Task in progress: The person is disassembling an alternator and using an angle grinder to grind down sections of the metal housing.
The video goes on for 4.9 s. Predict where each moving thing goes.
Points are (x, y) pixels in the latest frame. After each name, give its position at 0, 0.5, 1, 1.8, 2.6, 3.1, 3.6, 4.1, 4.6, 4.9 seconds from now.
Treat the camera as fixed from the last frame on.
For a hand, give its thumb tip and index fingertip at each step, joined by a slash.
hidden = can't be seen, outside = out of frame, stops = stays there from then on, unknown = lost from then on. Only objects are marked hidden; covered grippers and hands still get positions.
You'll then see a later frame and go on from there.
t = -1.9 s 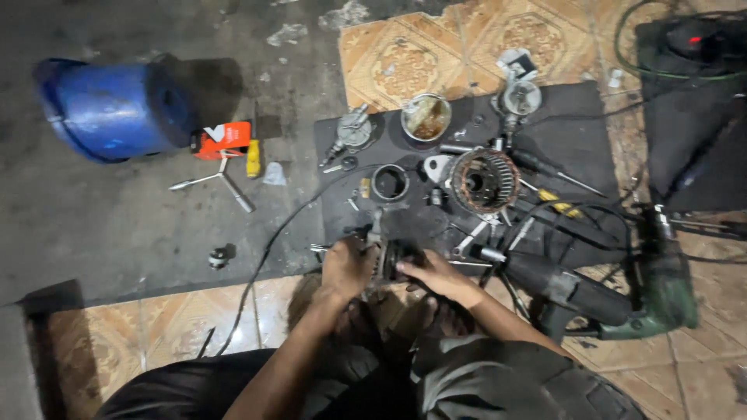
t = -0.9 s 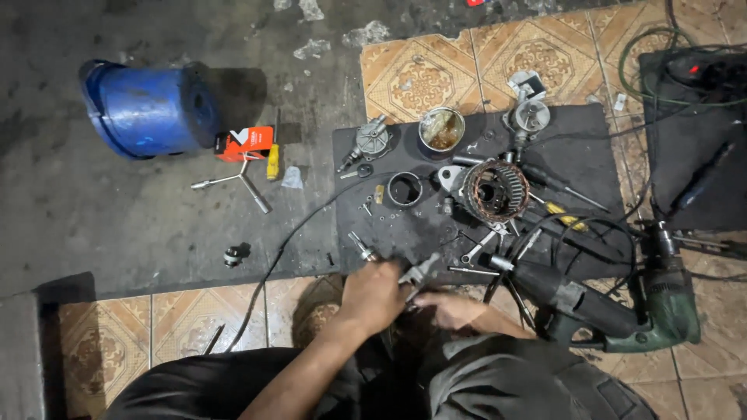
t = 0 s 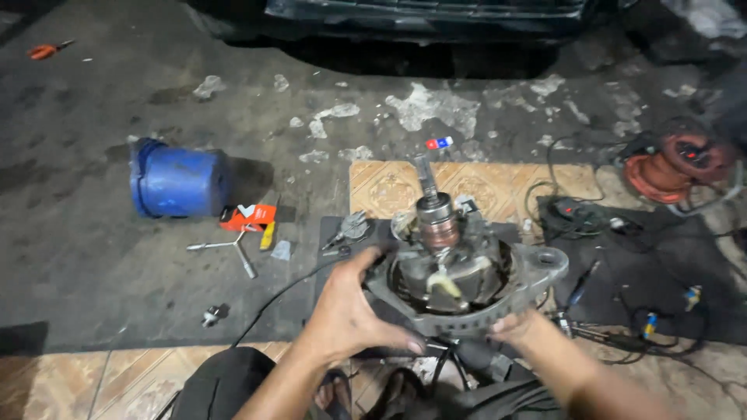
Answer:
alternator rotor in silver housing: (451, 280) (443, 311) (406, 326) (398, 323) (400, 333) (400, 341) (404, 337) (408, 340) (406, 339) (380, 314)
left hand: (414, 351)/(397, 256) (373, 316)/(408, 289) (324, 318)/(379, 284) (320, 308)/(382, 285) (326, 313)/(384, 293) (324, 317)/(378, 295) (330, 314)/(383, 302) (350, 313)/(395, 306) (341, 309)/(389, 296) (316, 300)/(362, 281)
right hand: (505, 376)/(509, 360) (473, 401)/(446, 359) (428, 398)/(419, 361) (490, 382)/(462, 278) (481, 326)/(452, 284) (477, 345)/(448, 293) (454, 360)/(469, 263) (426, 377)/(440, 262) (475, 296)/(476, 242) (476, 302)/(478, 229)

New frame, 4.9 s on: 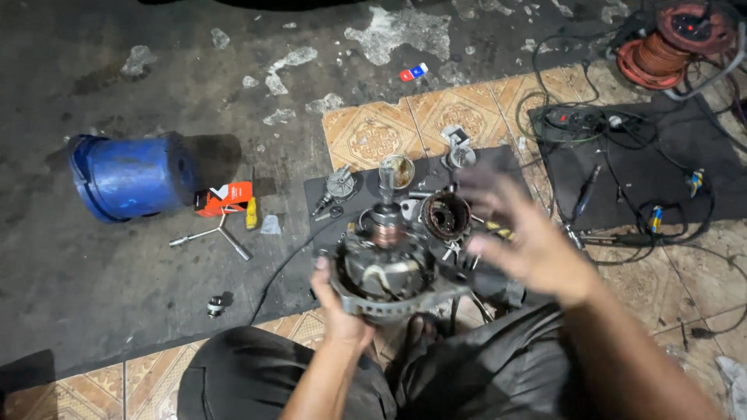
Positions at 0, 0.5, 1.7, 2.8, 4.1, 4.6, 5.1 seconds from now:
alternator rotor in silver housing: (385, 273) (368, 305) (386, 261) (378, 257) (378, 257) (378, 257) (373, 260)
left hand: (319, 266)/(362, 244) (331, 275)/(360, 288) (375, 269)/(361, 257) (359, 331)/(346, 319) (384, 337)/(362, 312) (390, 332)/(376, 320) (369, 290)/(346, 264)
right hand: (469, 239)/(466, 169) (391, 301)/(380, 285) (421, 307)/(423, 306) (563, 187)/(568, 179) (447, 264)/(446, 253) (446, 271)/(444, 265) (403, 273)/(399, 254)

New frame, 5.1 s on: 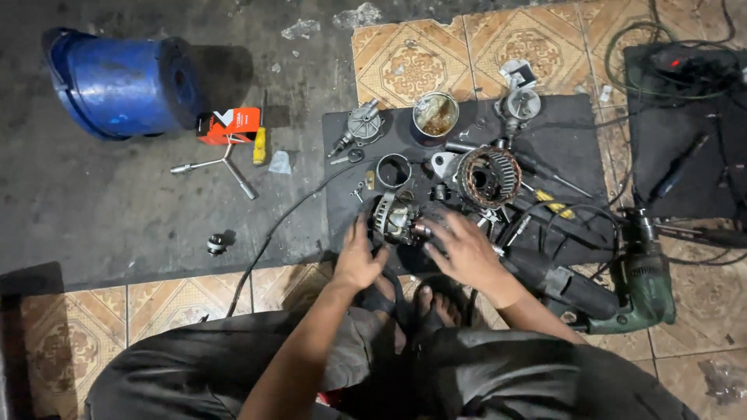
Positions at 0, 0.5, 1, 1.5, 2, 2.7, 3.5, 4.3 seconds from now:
right hand: (429, 243)/(427, 220) (409, 251)/(401, 229) (405, 252)/(398, 227) (405, 251)/(397, 222) (400, 256)/(393, 228) (411, 261)/(406, 231) (407, 258)/(391, 238) (407, 256)/(397, 229)

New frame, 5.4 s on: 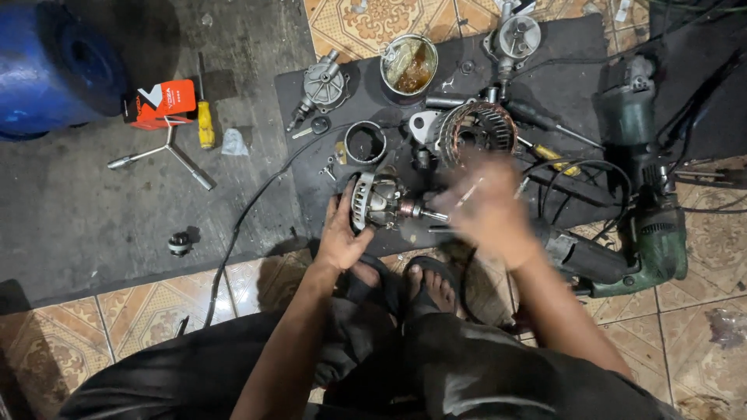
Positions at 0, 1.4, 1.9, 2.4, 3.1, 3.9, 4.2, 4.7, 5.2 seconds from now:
alternator rotor in silver housing: (378, 201) (352, 213) (352, 213) (352, 213) (369, 213) (383, 215) stops
green and silver angle grinder: (630, 117) hidden (535, 230) (524, 223) (477, 257) (442, 249) (432, 244) (424, 240) (419, 239)
left hand: (372, 232)/(353, 180) (488, 285)/(476, 236) (528, 309)/(523, 264) (515, 310)/(516, 272) (349, 180)/(350, 183) (379, 191)/(381, 192) (381, 191)/(381, 187) stops

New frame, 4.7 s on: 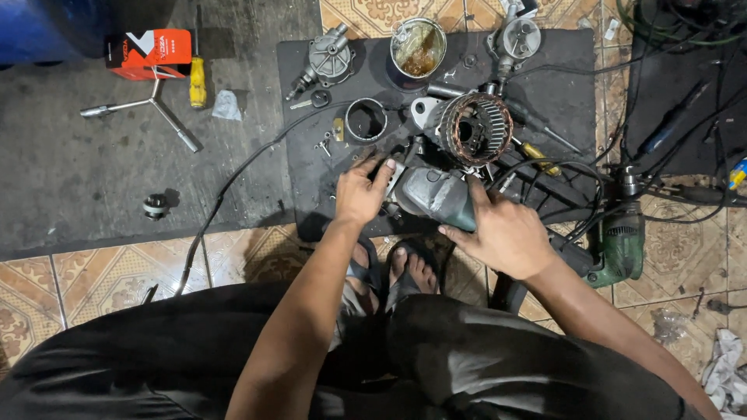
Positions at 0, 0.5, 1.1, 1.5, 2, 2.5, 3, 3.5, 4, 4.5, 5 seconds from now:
green and silver angle grinder: (454, 202) (452, 201) (452, 202) (453, 200) (451, 198) (453, 198) (455, 205) (481, 217) (467, 224) (453, 226) (456, 217)
right hand: (452, 234)/(473, 183) (451, 234)/(472, 183) (452, 235)/(472, 185) (454, 234)/(473, 185) (451, 231)/(472, 185) (454, 231)/(474, 186) (456, 238)/(474, 190) (475, 247)/(501, 208) (463, 253)/(485, 204) (450, 248)/(469, 200) (454, 246)/(474, 192)

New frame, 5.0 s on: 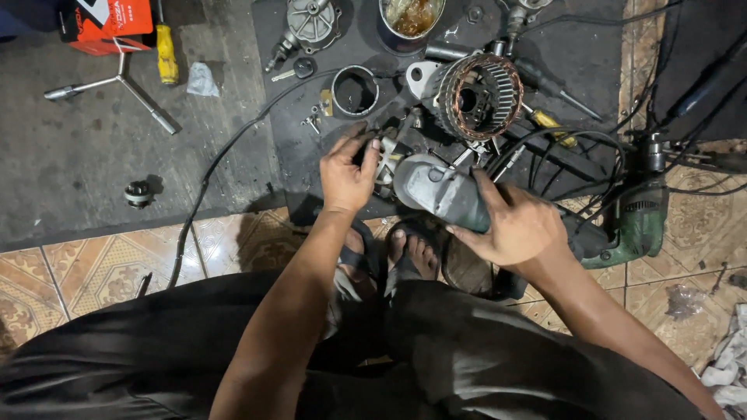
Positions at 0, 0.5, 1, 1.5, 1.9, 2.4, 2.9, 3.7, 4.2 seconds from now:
green and silver angle grinder: (458, 198) (445, 182) (440, 180) (440, 182) (437, 179) (457, 183) (470, 201) (434, 187) (436, 189)
right hand: (454, 231)/(478, 170) (449, 221)/(465, 158) (447, 216)/(462, 153) (446, 219)/(459, 153) (444, 214)/(462, 154) (456, 218)/(479, 159) (466, 232)/(500, 174) (440, 227)/(457, 158) (444, 228)/(455, 160)

